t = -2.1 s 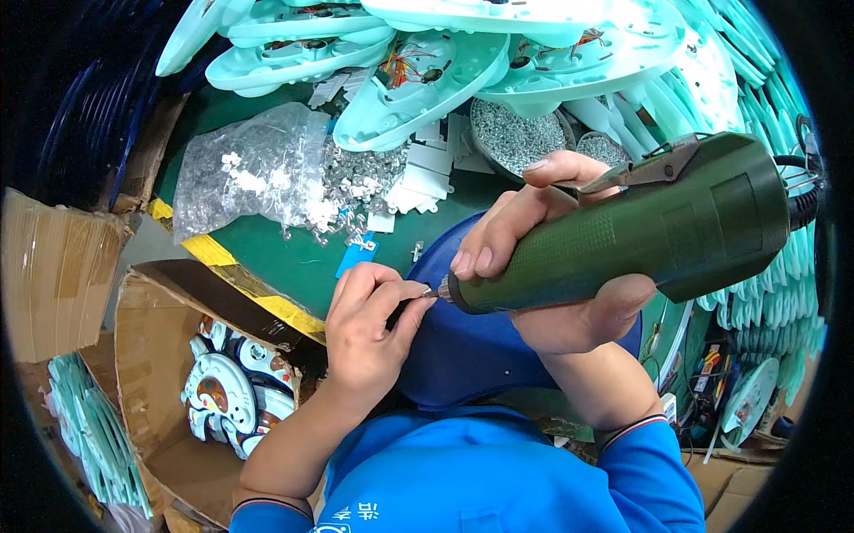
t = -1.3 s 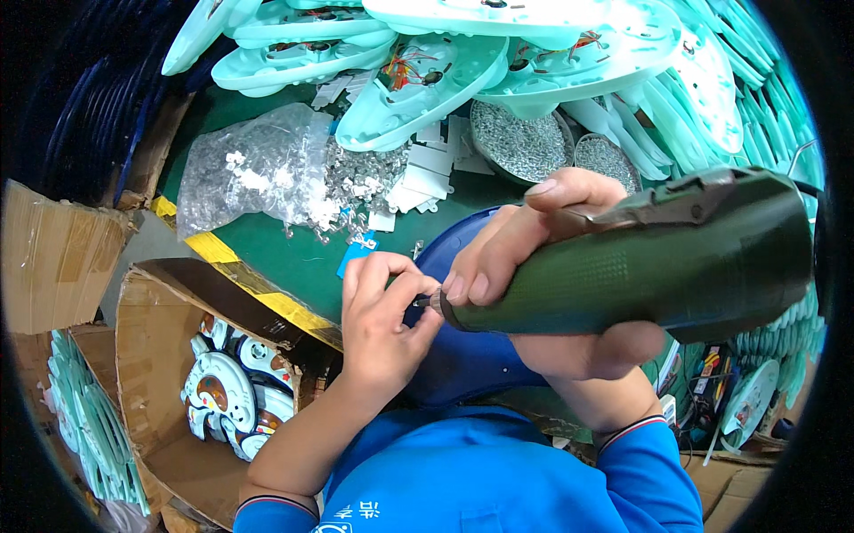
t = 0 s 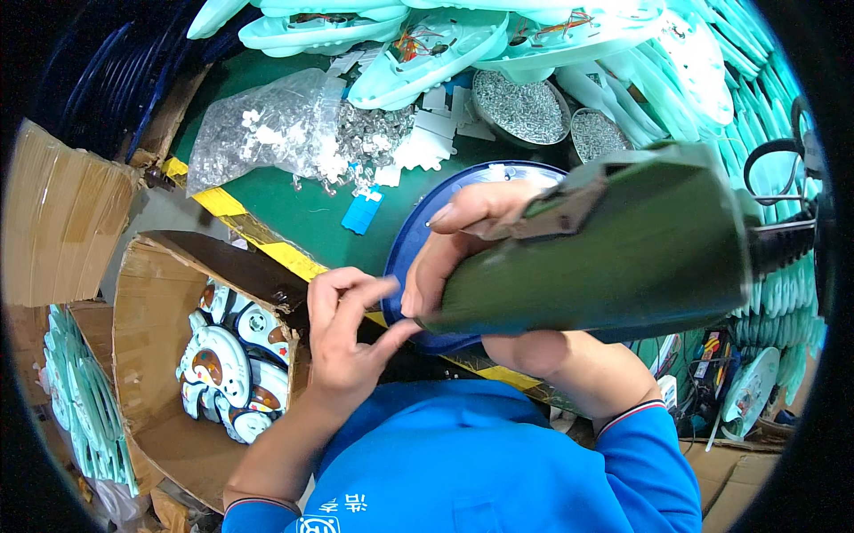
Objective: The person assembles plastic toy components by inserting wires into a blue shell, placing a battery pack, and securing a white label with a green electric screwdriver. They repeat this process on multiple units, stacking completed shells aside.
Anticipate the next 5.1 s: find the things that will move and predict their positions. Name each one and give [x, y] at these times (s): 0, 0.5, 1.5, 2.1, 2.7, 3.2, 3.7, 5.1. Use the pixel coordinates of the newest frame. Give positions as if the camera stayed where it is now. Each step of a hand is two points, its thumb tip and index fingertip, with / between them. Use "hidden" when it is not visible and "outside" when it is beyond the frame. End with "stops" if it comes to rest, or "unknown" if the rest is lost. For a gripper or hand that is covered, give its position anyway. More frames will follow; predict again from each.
green electric screwdriver: [594, 260] [545, 253] [702, 261] [721, 268] stops
assembled blue and teal toy: [467, 253] [526, 288] [161, 351] hidden hidden hidden hidden hidden
teal toy shell with wires: hidden hidden hidden outside [538, 70] [515, 275] [513, 262] [597, 256]
dark blue plastic shell: hidden hidden hidden hidden hidden outside hidden [442, 257]
left hand: [404, 318]/[394, 285] [419, 321]/[394, 285] [150, 351]/[144, 331] [193, 26]/[207, 41] [243, 19]/outside unknown
right hand: [521, 411]/[428, 206] [459, 379]/[394, 209] [727, 257]/[741, 262] [519, 116]/[519, 79] [632, 151]/[622, 125] [610, 233]/[595, 202] [574, 219]/[571, 180] [488, 258]/[496, 249]

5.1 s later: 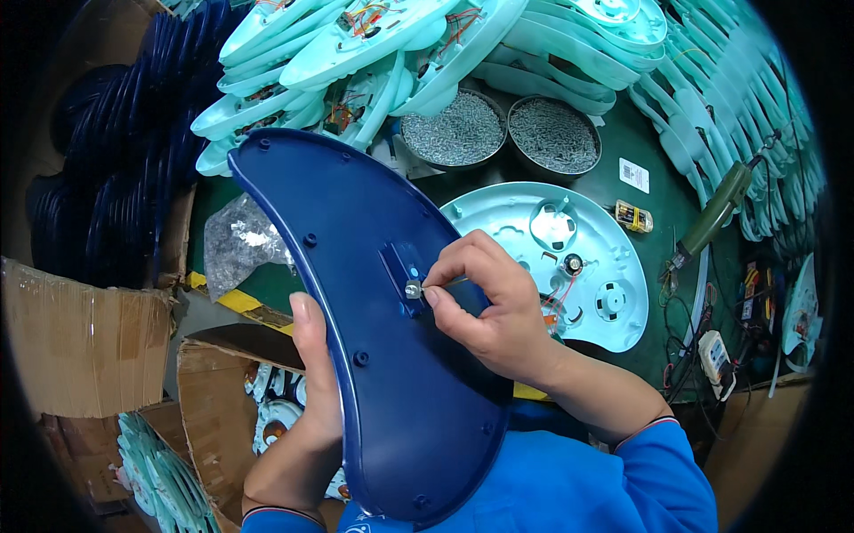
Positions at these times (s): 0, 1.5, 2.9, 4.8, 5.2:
dark blue plastic shell: [387, 313] [356, 287] [389, 277] [516, 209] [511, 212]
left hand: [275, 283]/[384, 270] [301, 296]/[327, 206] [275, 295]/[365, 267] [359, 264]/[353, 260] [393, 259]/[383, 260]
right hand: [434, 299]/[439, 289] [431, 369]/[428, 354] [440, 289]/[448, 283] [661, 189]/[567, 168] [654, 198]/[561, 187]

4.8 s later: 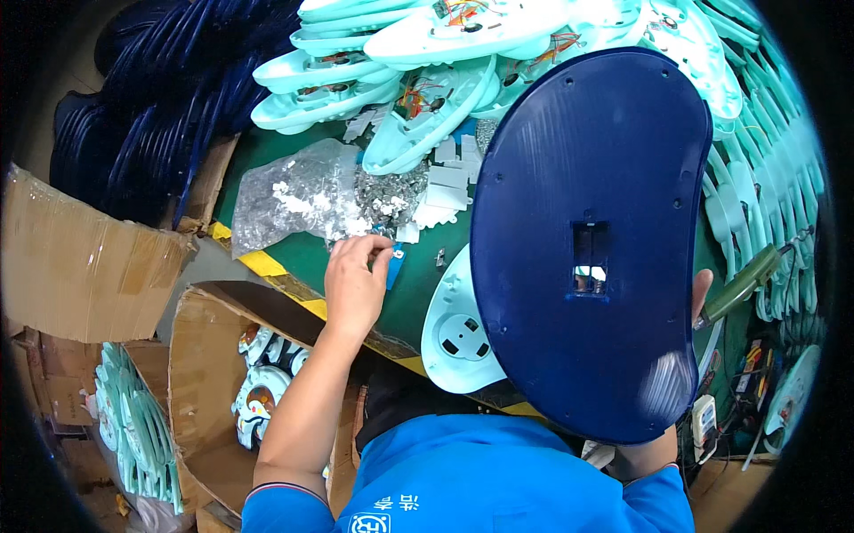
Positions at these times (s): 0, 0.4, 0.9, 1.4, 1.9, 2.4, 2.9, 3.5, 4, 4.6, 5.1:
teal toy shell with wires: [463, 326] [463, 326] [463, 326] [463, 326] [463, 326] [463, 326] [463, 326] [463, 326] [549, 341] stops
dark blue plastic shell: [587, 247] [578, 247] [562, 277] [561, 275] [621, 281] [676, 277] [582, 247] stops
yellow battery pack: [664, 269] [664, 269] [664, 269] [664, 269] [664, 269] [671, 247] [676, 222] [568, 221] [565, 218] [562, 218] [661, 197]
left hand: [398, 258]/[392, 252] [430, 259]/[420, 257] [505, 263]/[502, 255] [510, 276]/[435, 168] [565, 290]/[504, 145] [578, 380]/[654, 307] [538, 336]/[560, 309] [561, 377]/[570, 364] [525, 359]/[537, 375] [533, 366]/[541, 388] [544, 406]/[547, 402]
right hand: [702, 255]/[624, 214] [692, 260]/[613, 229] [636, 271]/[540, 266] [647, 283]/[549, 274] [708, 352]/[567, 271] [650, 310]/[682, 242] [667, 243]/[671, 212] [576, 237]/[563, 212] [570, 236]/[558, 211] [564, 237]/[554, 209] [653, 217]/[663, 200]

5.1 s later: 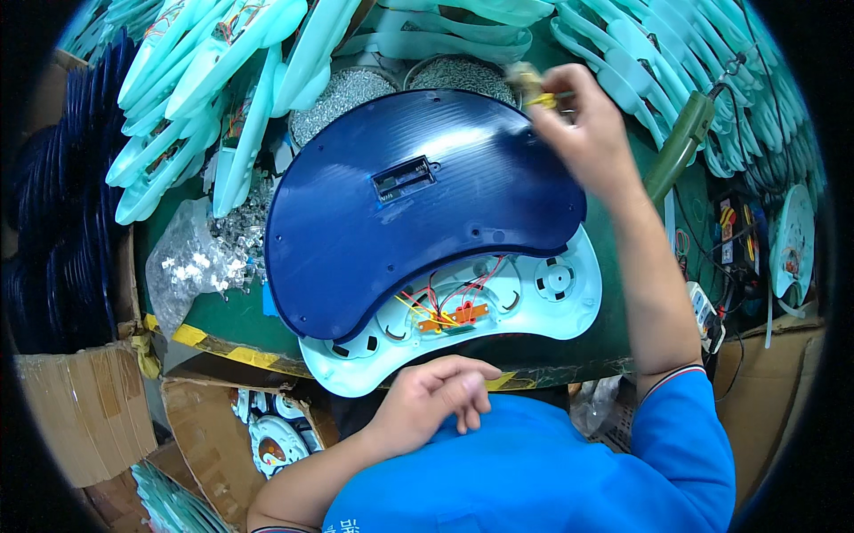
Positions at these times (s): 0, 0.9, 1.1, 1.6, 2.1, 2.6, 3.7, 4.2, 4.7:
dark blue plastic shell: [416, 193] [446, 260] [442, 255] [439, 256] [433, 270] [419, 271] [446, 261] stops
yellow battery pack: [536, 91] [569, 163] stops
left hand: [474, 379]/[484, 369] [330, 284]/[289, 275] [331, 269]/[294, 270] [369, 212]/[332, 200] [383, 235]/[336, 200] [299, 217]/[297, 190] [424, 300]/[444, 266] [458, 121]/[461, 110] [469, 93]/[470, 74]
right hand: [534, 116]/[541, 93] [551, 231]/[587, 198] [541, 230]/[578, 189] [485, 160]/[529, 169] [425, 200]/[448, 153] [420, 212]/[402, 161] [488, 297]/[476, 249] [663, 179]/[686, 152] [709, 161]/[668, 140]

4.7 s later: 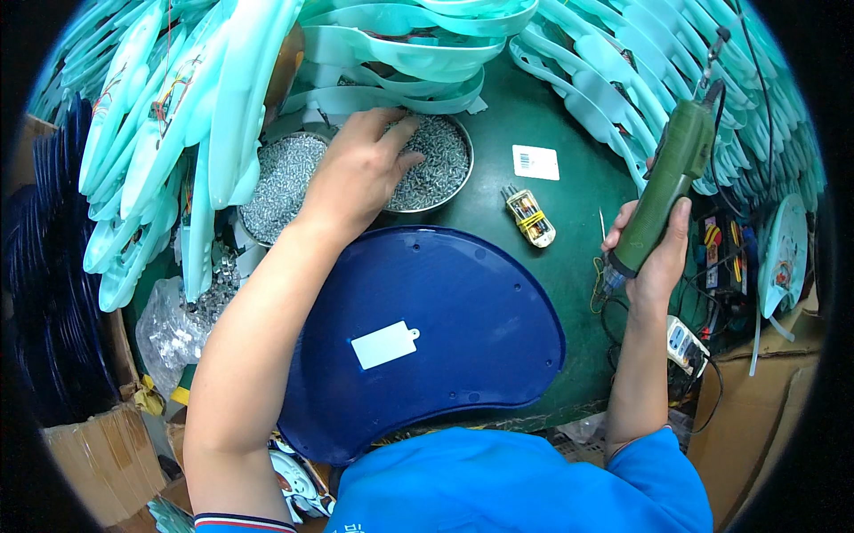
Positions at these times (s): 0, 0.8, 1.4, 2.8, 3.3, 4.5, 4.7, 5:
green electric screwdriver: [663, 187] [701, 227] [609, 375] outside [421, 498] [565, 343] [551, 377] [536, 380]
left hand: [413, 152]/[412, 129] [399, 170]/[397, 162] [418, 355]/[416, 343] [417, 402]/[408, 394] [383, 418]/[370, 399] [406, 330]/[412, 323] [408, 336]/[411, 327] [410, 344]/[398, 337]
right hand: [689, 201]/[642, 174] [751, 276]/[655, 150] [699, 456]/[562, 231] outside/[376, 437] [357, 488]/[326, 432] [679, 457]/[500, 189] [639, 468]/[478, 225] [614, 480]/[425, 243]

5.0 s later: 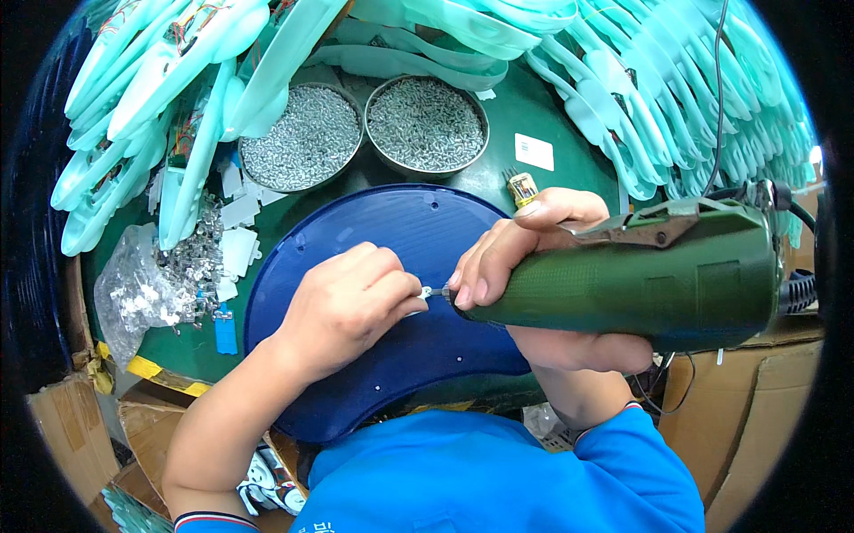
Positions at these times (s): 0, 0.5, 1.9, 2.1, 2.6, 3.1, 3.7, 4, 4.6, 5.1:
green electric screwdriver: [627, 277] [673, 241] [650, 153] [626, 133] [612, 127] [597, 123] [447, 107] [371, 118] [387, 112] [228, 296]
left hand: [416, 306]/[408, 296] [470, 283]/[461, 269] [424, 201]/[423, 190] [415, 220]/[415, 208] [421, 229]/[413, 214] [407, 230]/[401, 219] [311, 177]/[308, 174] [293, 174]/[292, 175] [298, 263]/[283, 255] [277, 335]/[263, 329]
right hand: [686, 369]/[505, 172] [725, 336]/[607, 146] [715, 254]/[581, 63] [690, 250]/[525, 55] [624, 189]/[473, 97] [682, 200]/[474, 63] [506, 169]/[340, 77] [303, 237]/[277, 120] [435, 148]/[304, 94] [197, 464]/[198, 217]

